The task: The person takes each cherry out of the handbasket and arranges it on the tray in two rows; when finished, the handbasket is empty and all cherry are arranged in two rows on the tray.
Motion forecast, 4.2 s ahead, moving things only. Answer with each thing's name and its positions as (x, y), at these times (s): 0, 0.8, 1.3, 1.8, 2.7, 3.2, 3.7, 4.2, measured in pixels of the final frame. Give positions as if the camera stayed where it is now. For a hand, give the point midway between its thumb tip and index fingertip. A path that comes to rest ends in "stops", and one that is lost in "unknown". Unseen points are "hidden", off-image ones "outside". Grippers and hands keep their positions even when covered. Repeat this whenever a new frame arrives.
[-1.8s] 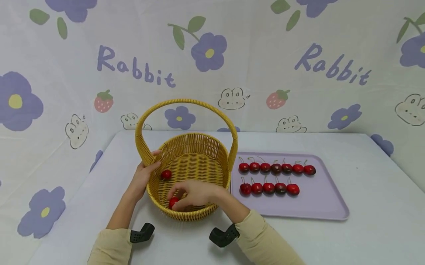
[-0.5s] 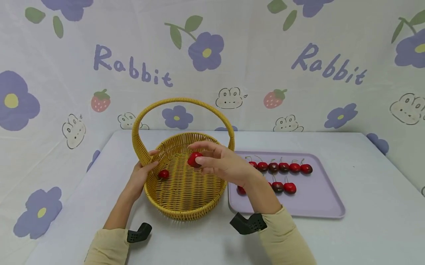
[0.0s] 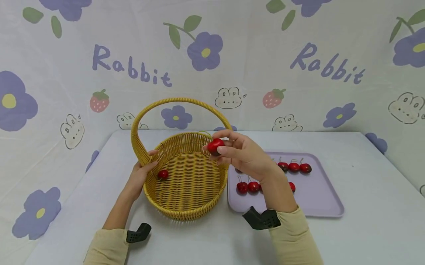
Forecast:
red cherry: (216, 147) (232, 137) (263, 146) (285, 156) (301, 180) (301, 186) stops
right hand: (218, 143) (233, 135) (262, 143) (282, 152) (297, 174) (296, 179) stops

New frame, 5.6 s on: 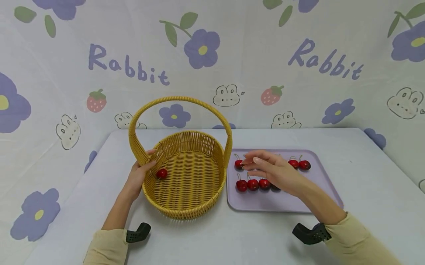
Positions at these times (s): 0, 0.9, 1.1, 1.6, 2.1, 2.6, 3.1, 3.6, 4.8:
red cherry: (162, 174) (162, 174) (162, 174) (162, 174) (162, 174) (162, 174) (157, 180) (156, 187) (166, 174)
right hand: (249, 157) (201, 152) (195, 149) (180, 149) (175, 156) (171, 160) (166, 169) (161, 181) (172, 170)

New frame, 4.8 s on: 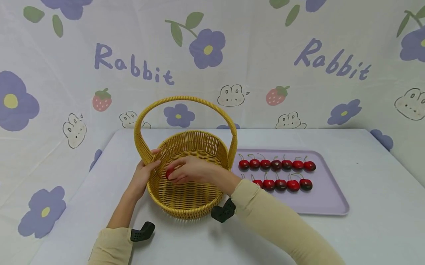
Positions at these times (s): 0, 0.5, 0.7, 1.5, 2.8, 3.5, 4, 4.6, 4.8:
red cherry: (171, 174) (185, 174) (191, 175) (228, 180) (300, 171) (316, 180) (317, 184) stops
right hand: (176, 170) (188, 171) (193, 173) (228, 175) (294, 165) (308, 171) (309, 175) (310, 175) (313, 173)

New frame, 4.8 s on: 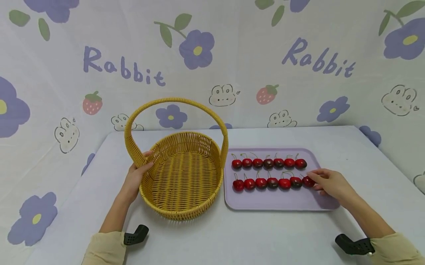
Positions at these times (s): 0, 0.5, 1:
right hand: (304, 170) (315, 156) unknown

